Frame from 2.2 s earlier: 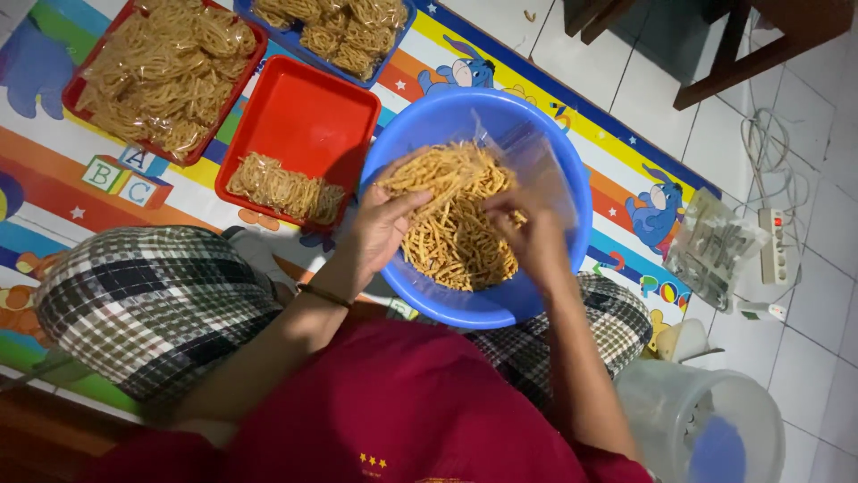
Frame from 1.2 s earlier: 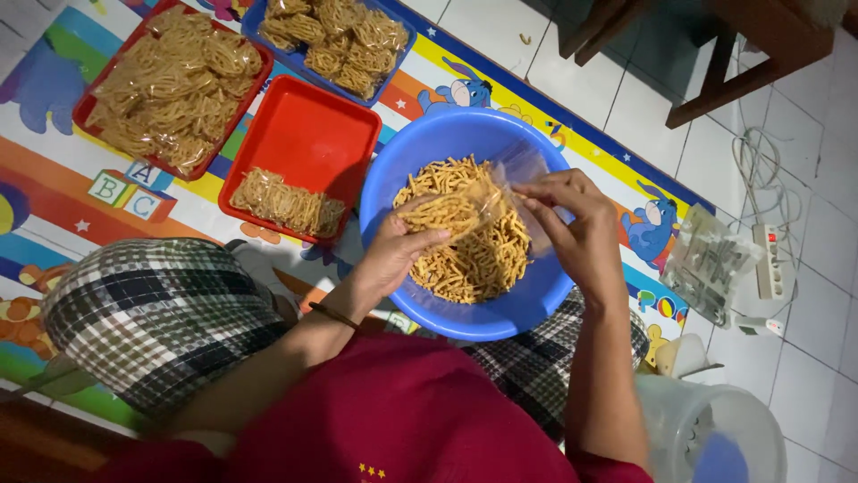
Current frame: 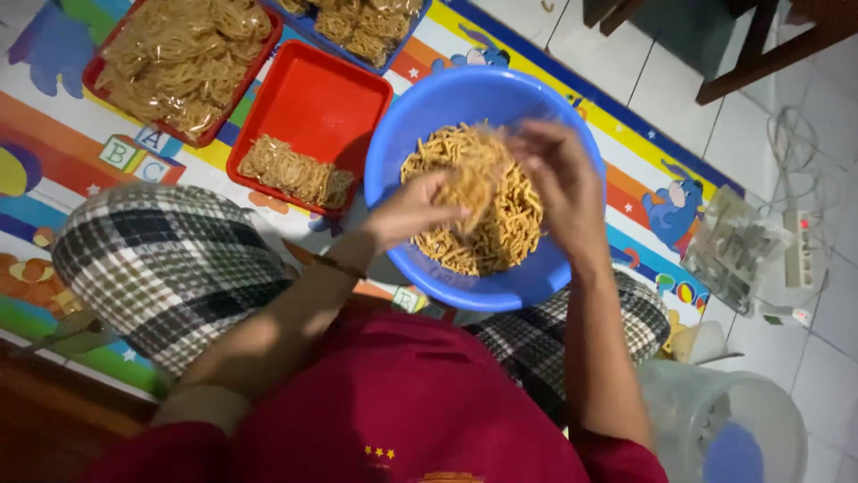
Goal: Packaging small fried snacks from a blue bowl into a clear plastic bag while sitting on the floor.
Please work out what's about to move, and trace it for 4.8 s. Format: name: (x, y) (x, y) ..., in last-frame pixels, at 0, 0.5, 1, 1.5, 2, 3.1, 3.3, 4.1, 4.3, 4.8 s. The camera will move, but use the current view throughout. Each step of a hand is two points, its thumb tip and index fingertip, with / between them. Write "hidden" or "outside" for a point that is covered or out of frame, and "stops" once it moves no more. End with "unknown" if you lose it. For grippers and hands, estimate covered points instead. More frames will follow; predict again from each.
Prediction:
clear plastic bag of fried snacks: (469, 185) (421, 173) (430, 180) (468, 221) (469, 223) (451, 208) (430, 176) (451, 207) (452, 218) (455, 238)
left hand: (463, 216)/(466, 187) (431, 175)/(431, 153) (433, 183)/(438, 166) (463, 234)/(470, 221) (466, 254)/(475, 217) (450, 235)/(458, 200) (444, 193)/(441, 157) (432, 158)/(454, 174) (444, 169)/(450, 178) (457, 185)/(466, 202)
right hand: (527, 155)/(526, 123) (435, 236)/(437, 239) (462, 242)/(455, 221) (533, 169)/(547, 148) (503, 196)/(516, 193) (485, 202)/(487, 210) (517, 187)/(514, 186) (559, 179)/(562, 174) (535, 186)/(538, 177) (494, 221)/(494, 222)

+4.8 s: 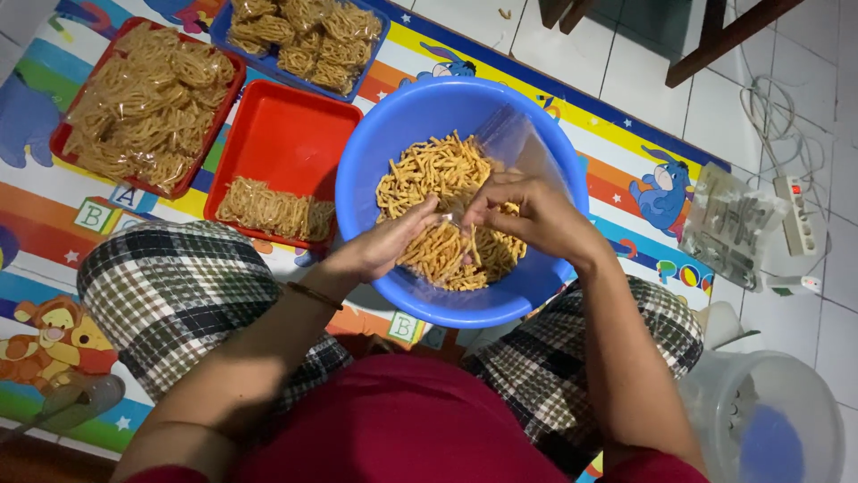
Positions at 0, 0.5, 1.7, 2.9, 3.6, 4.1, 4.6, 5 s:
clear plastic bag of fried snacks: (437, 246) (419, 204) (434, 238) (432, 241) (418, 198) (420, 198) (436, 229) (441, 240)
left hand: (430, 192)/(448, 209) (426, 201)/(433, 175) (433, 203)/(457, 191) (441, 250)/(454, 224) (412, 188)/(421, 172) (387, 168)/(410, 171) (423, 212)/(441, 203) (444, 264)/(458, 227)
right hand: (471, 222)/(471, 224) (511, 208)/(516, 204) (475, 202)/(488, 186) (462, 212)/(469, 241) (491, 218)/(491, 217) (486, 229)/(486, 229) (526, 193)/(521, 178) (488, 211)/(489, 194)

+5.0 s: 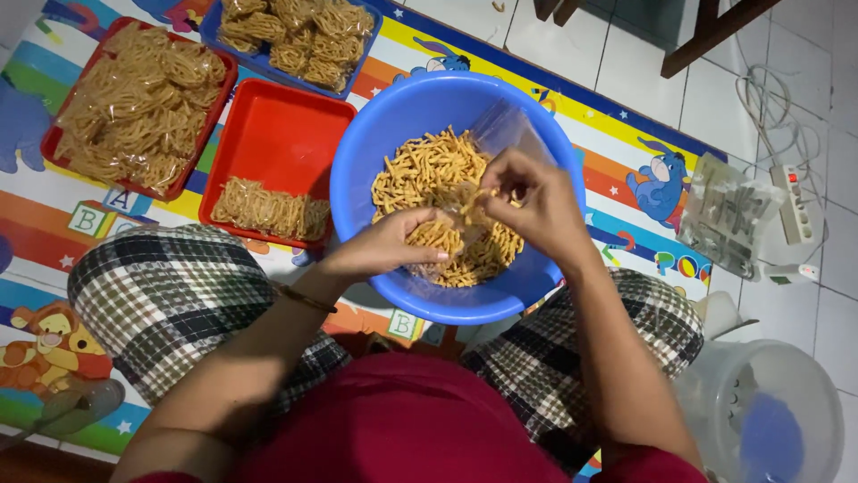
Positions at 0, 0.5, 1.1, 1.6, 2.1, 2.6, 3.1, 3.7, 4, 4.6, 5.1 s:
clear plastic bag of fried snacks: (437, 236) (436, 239) (434, 239) (432, 244) (427, 256) (426, 255) (427, 259) (428, 240) (426, 239) (434, 240) (447, 248)
left hand: (440, 260)/(454, 222) (443, 270)/(454, 224) (441, 252)/(451, 226) (445, 253)/(454, 224) (442, 229)/(450, 232) (448, 232)/(455, 239) (443, 243)/(456, 233) (431, 216)/(445, 211) (442, 217)/(456, 193) (427, 222)/(435, 195) (438, 229)/(456, 206)
right hand: (484, 206)/(485, 188) (470, 217)/(468, 209) (463, 221)/(465, 233) (453, 226)/(460, 228) (443, 242)/(442, 237) (448, 244)/(435, 229) (450, 250)/(430, 239) (467, 198)/(459, 140) (463, 195)/(459, 135) (443, 196)/(448, 197) (463, 199)/(477, 205)

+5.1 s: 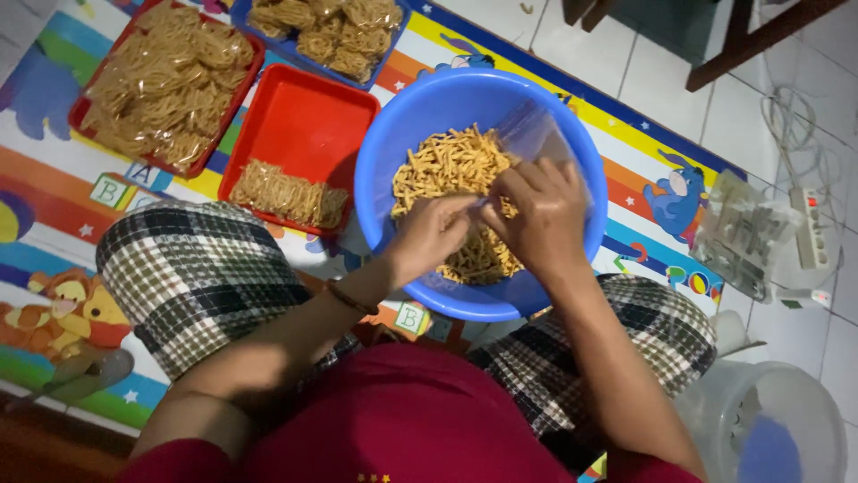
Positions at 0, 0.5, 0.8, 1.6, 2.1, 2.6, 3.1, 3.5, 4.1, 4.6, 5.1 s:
clear plastic bag of fried snacks: (469, 244) (469, 240) (471, 241) (464, 344) (451, 353) (448, 354) (462, 327) (480, 238) (271, 50) (246, 162) (250, 178)
left hand: (462, 224)/(480, 203) (474, 224)/(494, 203) (479, 225)/(495, 203) (470, 314)/(461, 309) (442, 310)/(453, 318) (435, 330)/(418, 340) (451, 285)/(451, 270) (466, 247)/(470, 207) (286, 59)/(254, 36) (239, 180)/(230, 178) (225, 170)/(207, 175)
right hand: (491, 196)/(505, 203) (667, 238)/(672, 233) (712, 366)/(709, 351) (474, 312)/(475, 289) (469, 323)/(465, 316) (481, 331)/(464, 337) (455, 332)/(443, 291) (475, 253)/(485, 218) (527, 175)/(557, 122) (519, 194)/(549, 140) (612, 178)/(618, 167)

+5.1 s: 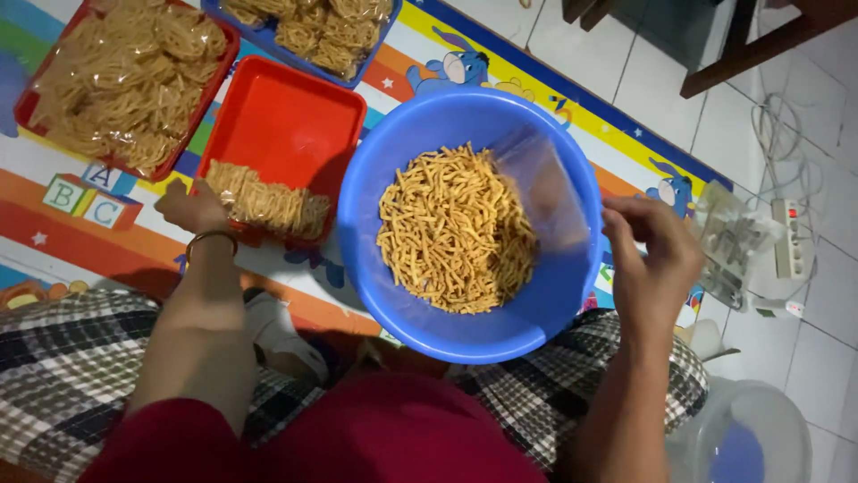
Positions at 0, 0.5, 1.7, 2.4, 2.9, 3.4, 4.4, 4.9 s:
small clear plastic bag: hidden (540, 180) (538, 187) (545, 196) (515, 215) (493, 221) (426, 201) (446, 225)
left hand: (195, 176)/(176, 180) (303, 63)/(305, 35) (518, 154)/(511, 154) (532, 162)/(507, 78) (502, 188)/(505, 164) (478, 200)/(495, 160) (415, 165)/(393, 199) (419, 213)/(431, 223)
right hand: (605, 216)/(612, 206) (566, 176)/(569, 158) (555, 188)/(568, 176) (584, 163)/(590, 160) (541, 179)/(553, 163) (505, 192)/(508, 188) (485, 244)/(487, 238) (466, 289)/(451, 281)

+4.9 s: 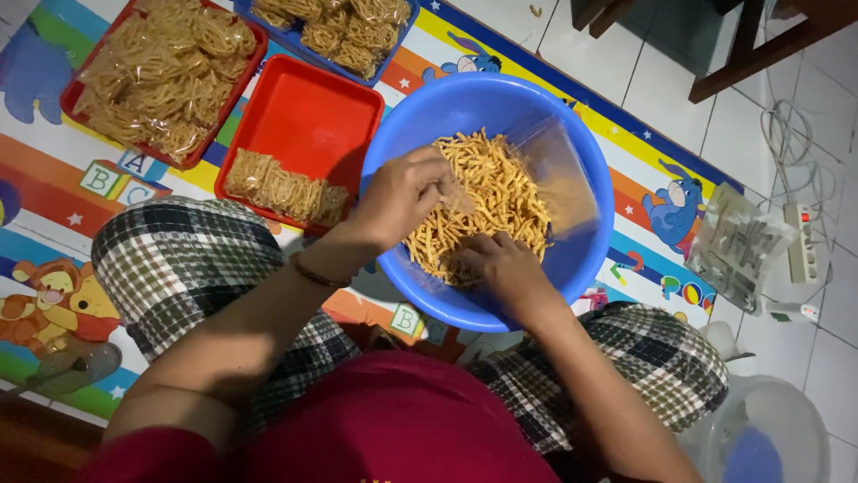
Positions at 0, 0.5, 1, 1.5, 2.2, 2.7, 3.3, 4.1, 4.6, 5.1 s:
small clear plastic bag: (456, 197) (473, 213) (469, 216) (467, 216) (474, 243) (474, 239) (478, 243) (475, 236) (473, 234) (467, 240)
handful of fried snack sticks: hidden hidden hidden (496, 253) (527, 232) (506, 220) (488, 232) (479, 219) (479, 219) hidden
left hand: (432, 187)/(442, 195) (450, 219)/(459, 222) (450, 206)/(469, 207) (438, 221)/(458, 208) (463, 251)/(481, 232) (466, 248)/(483, 223) (468, 242)/(486, 211) (469, 228)/(492, 197) (466, 221)/(489, 198) (477, 216)/(500, 183)
right hand: (474, 268)/(460, 261) (478, 272)/(471, 271) (471, 271)/(464, 245) (499, 288)/(491, 257) (526, 248)/(531, 218) (499, 241)/(504, 220) (494, 250)/(486, 230) (498, 242)/(490, 232) (502, 233)/(482, 231) (490, 238)/(488, 234)

